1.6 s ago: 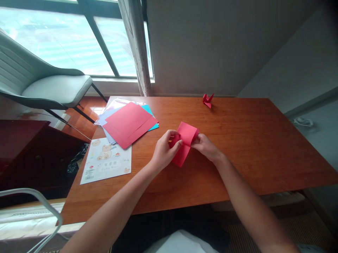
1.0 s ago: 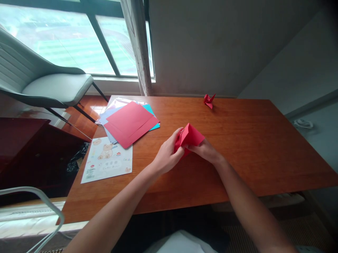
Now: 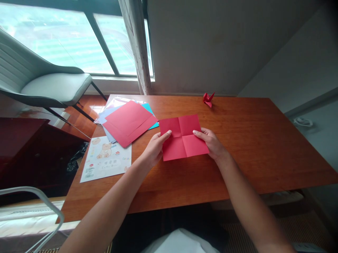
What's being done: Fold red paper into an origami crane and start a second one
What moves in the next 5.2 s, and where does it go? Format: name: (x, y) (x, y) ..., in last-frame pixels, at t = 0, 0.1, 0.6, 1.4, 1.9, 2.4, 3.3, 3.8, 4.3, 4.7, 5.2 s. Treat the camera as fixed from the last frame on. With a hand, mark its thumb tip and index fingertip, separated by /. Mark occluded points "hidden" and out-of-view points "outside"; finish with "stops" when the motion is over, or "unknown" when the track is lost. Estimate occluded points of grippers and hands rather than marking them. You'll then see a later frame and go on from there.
creased red paper square: (182, 137) (182, 136) (182, 137) (182, 148) (183, 148) (183, 147) (184, 144) (186, 142) (187, 142) stops
left hand: (174, 132)/(176, 133) (174, 131)/(176, 133) (174, 132)/(175, 134) (173, 140)/(175, 126) (176, 150)/(181, 144) (179, 151)/(181, 142) (172, 145)/(174, 140) (169, 145)/(172, 136) (170, 145)/(173, 136) (171, 145)/(173, 134) (172, 145)/(173, 133)
right hand: (193, 131)/(189, 132) (193, 131)/(189, 133) (193, 131)/(190, 135) (190, 134)/(189, 132) (191, 136)/(188, 132) (194, 140)/(190, 133) (196, 136)/(195, 131) (198, 135)/(197, 129) (199, 133)/(199, 129) stops

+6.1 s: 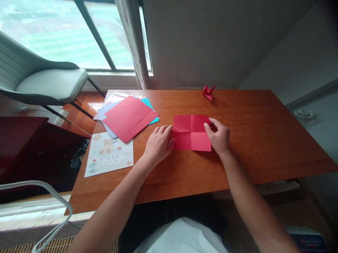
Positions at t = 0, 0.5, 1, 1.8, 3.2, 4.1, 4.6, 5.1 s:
creased red paper square: (191, 132) (188, 138) (189, 143) (184, 134) stops
left hand: (172, 139)/(174, 127) (156, 126)/(161, 119) (178, 149)/(189, 147) (181, 147)/(189, 137) (195, 154)/(189, 134) stops
right hand: (206, 123)/(206, 120) (194, 155)/(186, 155) (193, 163)/(185, 163) (185, 129)/(184, 131) (189, 128)/(182, 121) (190, 129)/(185, 127) stops

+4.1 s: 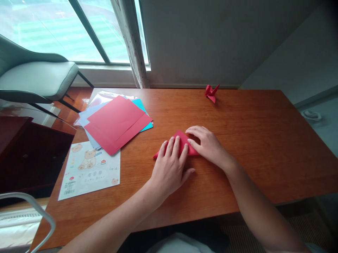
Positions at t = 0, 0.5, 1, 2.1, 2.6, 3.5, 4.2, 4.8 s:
left hand: (194, 168)/(187, 145) (193, 168)/(188, 145) (193, 168)/(187, 145) (193, 168)/(188, 146) (193, 167)/(187, 146) (178, 148)/(184, 145) (181, 152)/(184, 145) (182, 152)/(184, 146)
right hand: (189, 138)/(183, 136) (189, 138)/(181, 136) (191, 137)/(183, 134) (190, 137)/(183, 135) (207, 136)/(198, 131) (190, 160)/(182, 151) (191, 167)/(184, 159) (223, 168)/(216, 156)

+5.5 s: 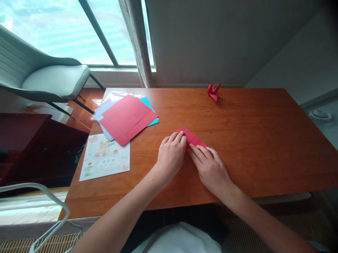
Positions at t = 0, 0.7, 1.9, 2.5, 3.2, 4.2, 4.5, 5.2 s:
creased red paper square: (187, 141) (184, 141) (184, 140) (185, 138) (190, 129) (192, 141) (191, 139) (187, 145)
left hand: (181, 145)/(186, 139) (152, 154)/(165, 138) (164, 165)/(162, 147) (177, 160)/(181, 151) (176, 146)/(181, 143) (183, 148)/(182, 146) (177, 143)/(172, 145) (172, 144)/(170, 146)
right hand: (198, 161)/(189, 151) (197, 161)/(188, 149) (209, 162)/(205, 150) (194, 135)/(193, 128) (200, 137)/(199, 135) (204, 137)/(202, 132) (211, 138)/(212, 135) (206, 143)/(206, 145)

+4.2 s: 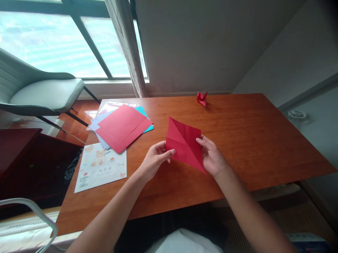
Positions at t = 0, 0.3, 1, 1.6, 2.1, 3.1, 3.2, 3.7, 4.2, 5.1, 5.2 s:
creased red paper square: (185, 143) (184, 142) (181, 149) (180, 149) (183, 147) (186, 140) (185, 139) (166, 147) (171, 155) (179, 153) (178, 151)
left hand: (177, 151)/(176, 149) (171, 146)/(167, 149) (167, 148)/(166, 151) (165, 145)/(163, 150) (165, 146)/(165, 150) (166, 144)/(165, 139) (166, 144)/(165, 138) (153, 140)/(166, 141) unknown
right hand: (195, 139)/(194, 135) (202, 140)/(203, 138) (198, 145)/(199, 147) (201, 144)/(200, 147) (203, 139)/(197, 139) (208, 133)/(207, 135) (206, 133)/(205, 136) (162, 175)/(159, 160) (189, 165)/(172, 162) (192, 163)/(182, 159) (192, 161)/(183, 158)

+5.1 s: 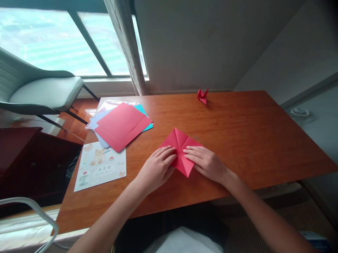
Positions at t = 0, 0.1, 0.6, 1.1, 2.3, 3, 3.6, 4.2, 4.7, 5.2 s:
creased red paper square: (178, 152) (178, 150) (178, 141) stops
left hand: (173, 166)/(180, 157) (173, 161)/(178, 158) (170, 143)/(168, 146) (187, 158)/(185, 139) unknown
right hand: (192, 161)/(182, 158) (192, 160)/(183, 156) (188, 138)/(186, 136) (187, 138)/(184, 136) (180, 129)/(176, 130) (180, 130)/(176, 131) (178, 129)/(176, 130) (177, 129)/(177, 131) (180, 129)/(179, 130) (184, 128)/(179, 126)

